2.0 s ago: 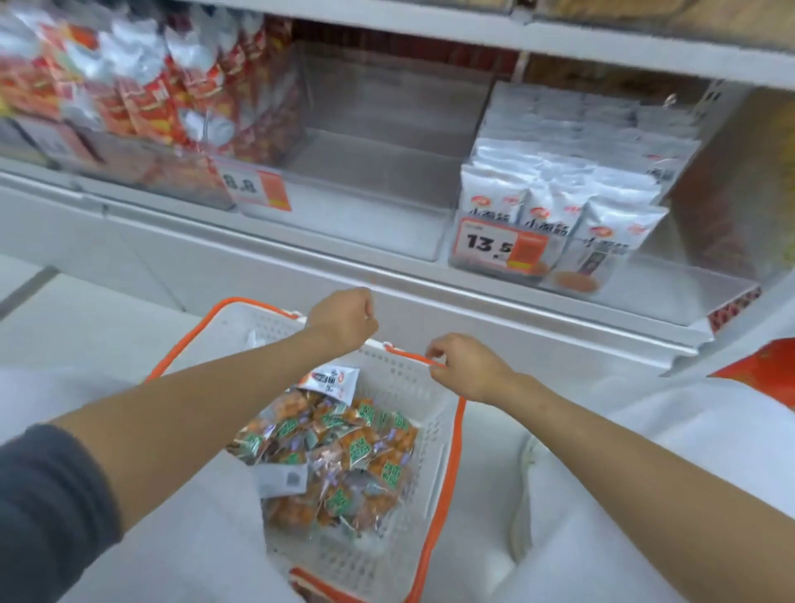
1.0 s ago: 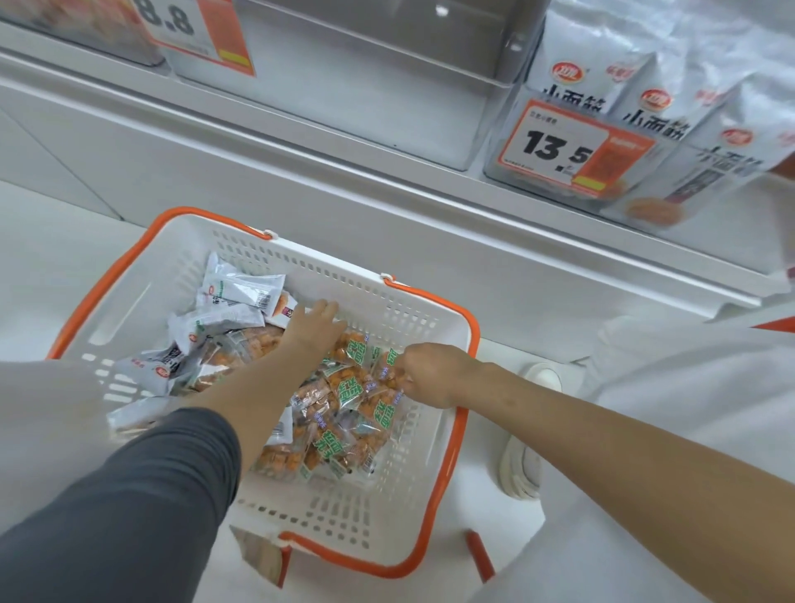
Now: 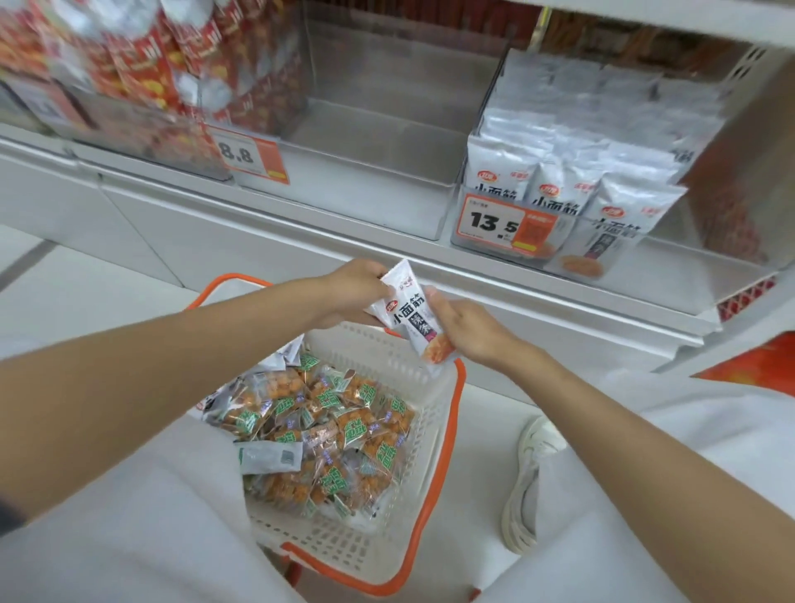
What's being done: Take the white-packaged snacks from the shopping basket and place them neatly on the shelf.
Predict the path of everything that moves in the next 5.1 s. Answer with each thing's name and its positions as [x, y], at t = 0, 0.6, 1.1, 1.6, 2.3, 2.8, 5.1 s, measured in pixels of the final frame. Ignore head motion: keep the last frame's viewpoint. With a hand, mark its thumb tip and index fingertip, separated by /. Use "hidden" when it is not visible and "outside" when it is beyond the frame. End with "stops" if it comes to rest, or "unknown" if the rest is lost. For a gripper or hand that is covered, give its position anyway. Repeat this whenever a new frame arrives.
white snack packet: [412, 312] [413, 309] [446, 286] [662, 186] [737, 162] [690, 167] hidden
white snack packet: [266, 458] [266, 458] [266, 458] [266, 458] hidden hidden [294, 409]
left hand: [391, 292]/[402, 293] [406, 248]/[381, 282] [450, 222]/[413, 257] [644, 149]/[624, 125] [713, 133]/[699, 132] [678, 122]/[682, 108] [304, 416]/[317, 393]
right hand: [427, 284]/[418, 331] [409, 294]/[414, 328] [428, 309]/[432, 301] [616, 192]/[601, 186] [670, 192]/[676, 186] [671, 198]/[656, 203] [365, 380]/[360, 381]

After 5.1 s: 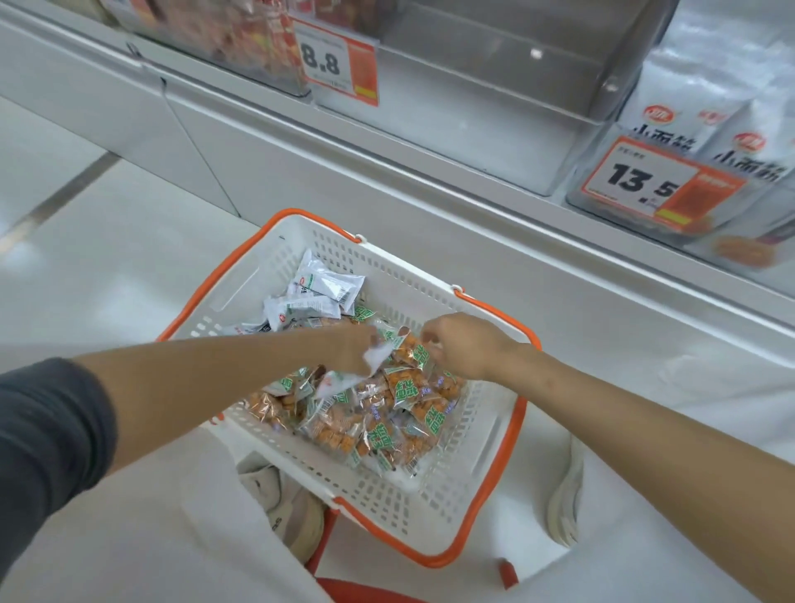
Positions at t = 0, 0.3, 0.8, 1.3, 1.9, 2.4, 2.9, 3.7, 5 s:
white snack packet: [358, 367] [443, 273] [529, 208] [582, 206] outside outside outside outside outside
left hand: [363, 372]/[375, 349] [451, 265]/[430, 216] [488, 167]/[490, 203] [507, 184]/[518, 224] outside/[763, 130] outside outside outside [717, 126]/[714, 119]
right hand: [433, 346]/[425, 345] [455, 267]/[434, 310] [592, 155]/[563, 180] [645, 125]/[644, 202] outside outside outside outside outside

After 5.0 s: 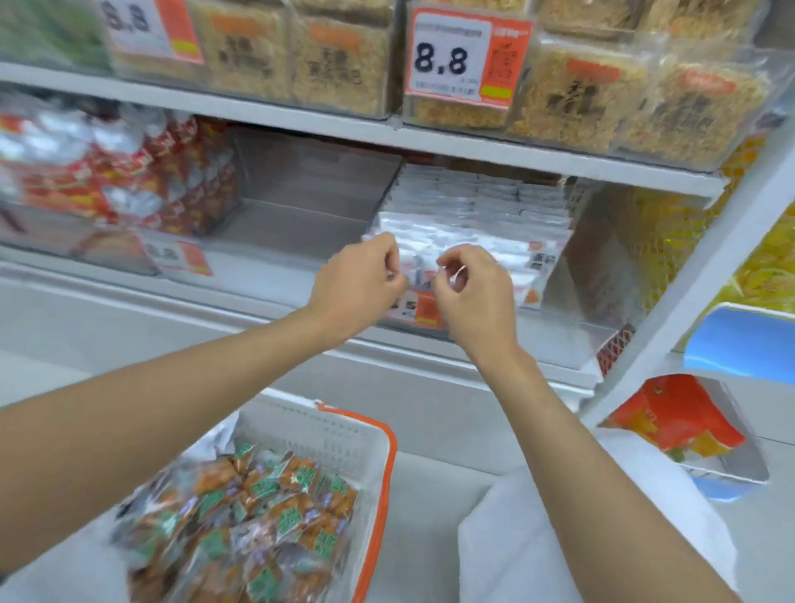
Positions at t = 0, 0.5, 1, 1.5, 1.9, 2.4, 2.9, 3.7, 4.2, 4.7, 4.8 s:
white snack packet: hidden [135, 463] [143, 476] [177, 443] [242, 420] [275, 375] [301, 362] [600, 248] [546, 274] [535, 277] [536, 277]
left hand: [397, 274]/[391, 272] [220, 405]/[221, 401] [151, 506]/[166, 451] [217, 457]/[208, 439] [263, 366]/[263, 384] [282, 306]/[256, 348] [299, 297]/[268, 344] [606, 239]/[571, 222] [541, 251]/[542, 234] [530, 234]/[526, 245] [531, 235]/[522, 250]
right hand: [444, 275]/[438, 269] [284, 400]/[277, 399] [269, 453]/[268, 459] [282, 452]/[280, 452] [256, 443]/[271, 427] [282, 379]/[293, 396] [306, 383]/[319, 373] [576, 269]/[584, 257] [530, 300]/[538, 295] [539, 295]/[542, 295] [538, 294]/[540, 294]

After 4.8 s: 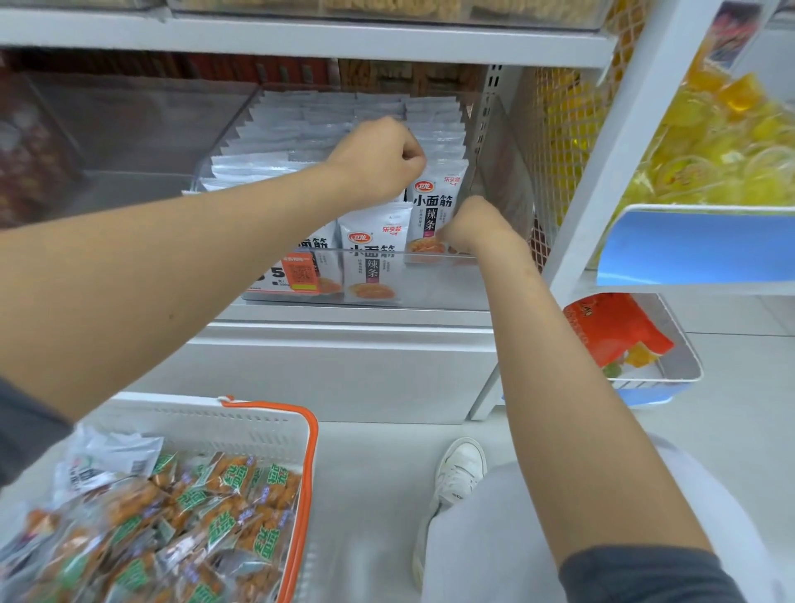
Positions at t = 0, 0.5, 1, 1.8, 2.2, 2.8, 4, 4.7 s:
white snack packet: [118, 454] [118, 454] [118, 454] [125, 454] [112, 464] [161, 382] [189, 303] [471, 135]
left hand: [414, 157]/[408, 178] [334, 183]/[333, 176] [125, 400]/[127, 399] [91, 472]/[102, 431] [132, 457]/[120, 445] [147, 331]/[160, 356] [140, 229]/[166, 278] [453, 141]/[451, 109]
right hand: [443, 229]/[448, 229] [428, 184]/[423, 171] [194, 383]/[193, 379] [214, 464]/[217, 464] [222, 451]/[219, 440] [123, 402]/[151, 409] [266, 366]/[267, 333] [462, 197]/[459, 170]

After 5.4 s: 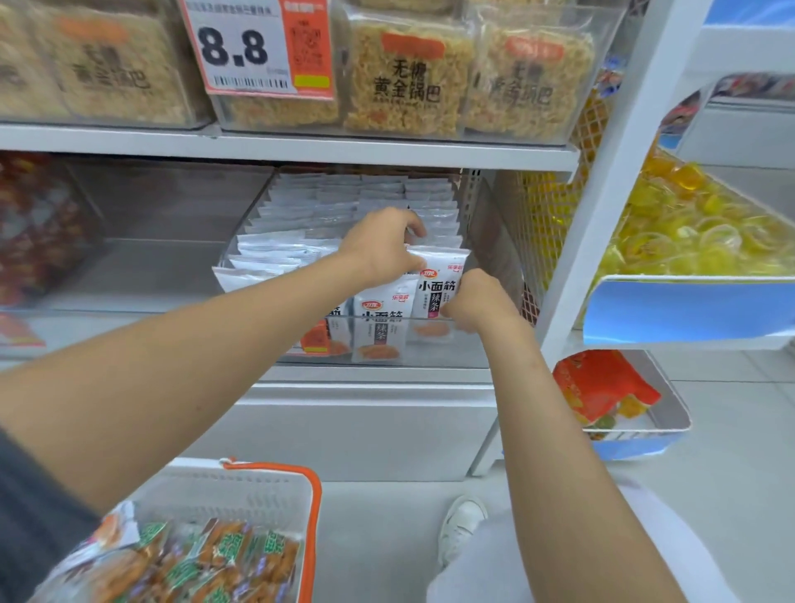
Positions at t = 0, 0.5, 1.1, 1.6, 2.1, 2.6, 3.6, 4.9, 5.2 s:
white snack packet: outside outside outside outside outside outside [148, 437] [317, 272] [448, 226]
left hand: [426, 266]/[422, 241] [413, 246]/[410, 225] [164, 386]/[153, 386] [18, 584]/[19, 571] unknown
right hand: [451, 307]/[452, 300] [465, 275]/[475, 249] [223, 362]/[215, 360] [153, 511]/[148, 504] [124, 577]/[119, 582] [128, 562]/[123, 559] [192, 460]/[209, 452] [331, 333]/[332, 314] [438, 272]/[453, 257]

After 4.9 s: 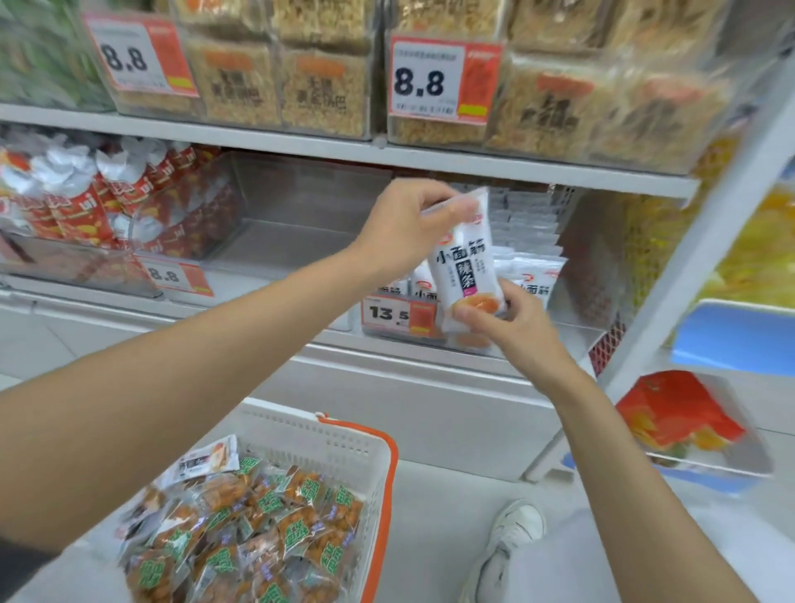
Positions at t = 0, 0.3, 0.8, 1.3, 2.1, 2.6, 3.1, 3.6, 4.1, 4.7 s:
white snack packet: [465, 261] [569, 236] [534, 304] [535, 306] [536, 316] stops
white snack packet: [140, 511] [140, 511] [140, 511] [140, 511] [140, 511] [140, 511] [140, 511] [137, 500] [125, 509] [266, 421]
left hand: [471, 206]/[469, 226] [572, 229]/[573, 200] [531, 273]/[540, 255] [526, 277]/[530, 255] [472, 280]/[482, 265] [404, 292]/[404, 290] [219, 416]/[224, 413] [134, 527]/[136, 521] [115, 545]/[127, 541] [237, 400]/[246, 398]
right hand: [456, 312]/[460, 298] [548, 275]/[563, 263] [542, 305]/[549, 296] [549, 299]/[556, 296] [532, 290]/[554, 255] [459, 299]/[450, 286] [288, 406]/[277, 397] [267, 475]/[262, 474] [263, 494]/[258, 499] [264, 457]/[275, 385]

